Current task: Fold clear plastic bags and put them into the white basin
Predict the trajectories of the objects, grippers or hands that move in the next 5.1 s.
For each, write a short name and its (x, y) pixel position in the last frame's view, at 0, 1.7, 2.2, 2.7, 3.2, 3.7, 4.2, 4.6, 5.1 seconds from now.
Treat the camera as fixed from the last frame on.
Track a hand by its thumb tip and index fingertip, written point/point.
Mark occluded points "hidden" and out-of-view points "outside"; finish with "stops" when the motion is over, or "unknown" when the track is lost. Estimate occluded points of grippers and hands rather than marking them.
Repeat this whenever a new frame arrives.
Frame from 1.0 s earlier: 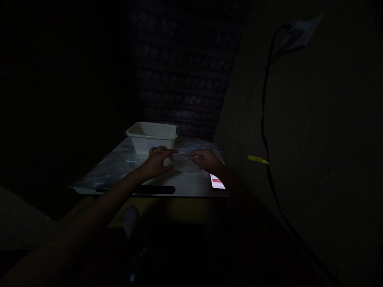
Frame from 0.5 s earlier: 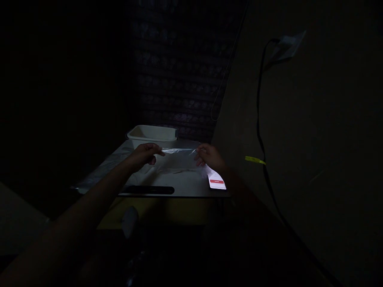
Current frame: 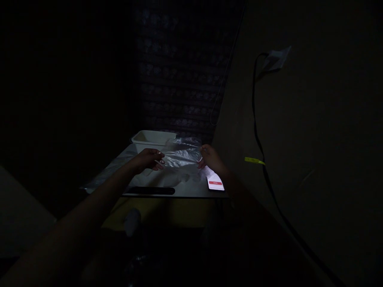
clear plastic bag: (181, 156) (176, 173) (177, 176) (176, 176) (174, 176) (173, 172) (176, 170) (181, 171) (182, 176)
right hand: (200, 149)/(199, 151) (190, 181)/(184, 182) (180, 188)/(179, 181) (183, 179)/(177, 176) (179, 175)/(173, 171) (184, 170)/(178, 166) (191, 164)/(185, 158) (197, 165)/(192, 161) (198, 167)/(198, 168)

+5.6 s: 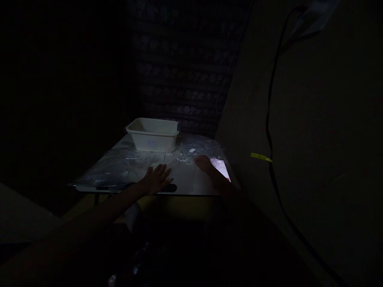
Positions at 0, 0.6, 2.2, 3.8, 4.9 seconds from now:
left hand: (169, 181)/(171, 172) (174, 184)/(177, 174) (182, 164)/(181, 167) (182, 169)/(180, 171) (184, 170)/(182, 171)
right hand: (196, 161)/(193, 164) (195, 171)/(186, 166) (196, 172)/(190, 173) unknown

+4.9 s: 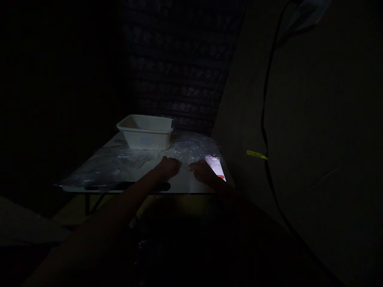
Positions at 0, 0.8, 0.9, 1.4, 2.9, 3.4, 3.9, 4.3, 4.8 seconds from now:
clear plastic bag: (183, 170) (185, 170) (185, 170) (178, 171) (174, 171) (174, 168) (176, 166) (175, 168) (179, 171)
left hand: (178, 168)/(176, 169) (182, 169)/(180, 169) (182, 168)/(181, 167) (162, 174)/(166, 170) (162, 185)/(166, 173) (161, 178)/(160, 182) (161, 176)/(159, 180) (159, 171)/(159, 171) (181, 192)/(180, 176)
right hand: (197, 172)/(187, 170) (199, 175)/(189, 174) (199, 175)/(189, 173) (199, 175)/(187, 162) (187, 177)/(182, 178) (188, 170)/(188, 175) (189, 172)/(190, 176) unknown

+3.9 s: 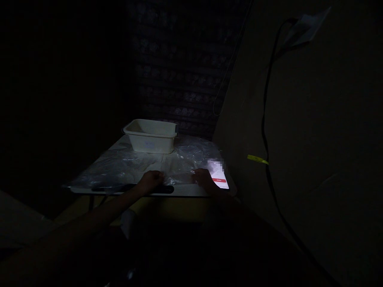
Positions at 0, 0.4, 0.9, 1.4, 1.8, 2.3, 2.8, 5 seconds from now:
clear plastic bag: (179, 170) (179, 171) (182, 175) (182, 175) (181, 174) (182, 174) (180, 173) (185, 179)
left hand: (164, 179)/(162, 183) (163, 175)/(163, 174) (184, 196)/(183, 179) (184, 194)/(181, 179) (179, 180)/(177, 170) (179, 183)/(175, 172) (175, 183)/(173, 175) (186, 192)/(185, 178)

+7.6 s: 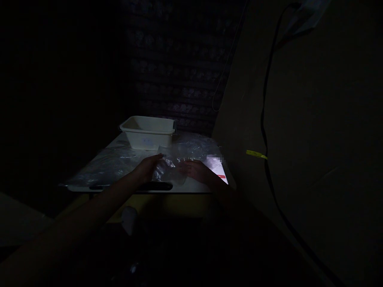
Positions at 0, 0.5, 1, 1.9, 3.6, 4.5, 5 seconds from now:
clear plastic bag: (172, 165) (175, 167) (177, 168) (178, 171) (178, 170) (178, 170) (175, 170)
left hand: (165, 157)/(169, 161) (168, 166)/(168, 166) (171, 166)/(171, 167) (170, 165)/(172, 166) (167, 165)/(167, 163) (167, 178)/(175, 169) (167, 177)/(173, 168)

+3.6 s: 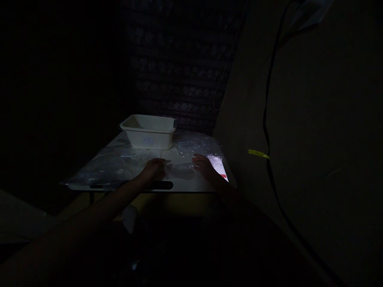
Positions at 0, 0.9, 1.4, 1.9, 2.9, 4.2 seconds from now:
clear plastic bag: (179, 169) (179, 169) (176, 170) (172, 170) (171, 170) (176, 170)
left hand: (167, 165)/(167, 162) (167, 177)/(176, 168) (167, 177)/(174, 167) (169, 176)/(174, 166) (168, 175)/(169, 166) unknown
right hand: (195, 162)/(195, 156) (186, 172)/(182, 162) (179, 177)/(175, 168) (174, 177)/(171, 172) (175, 179)/(173, 179) (182, 172)/(187, 163)

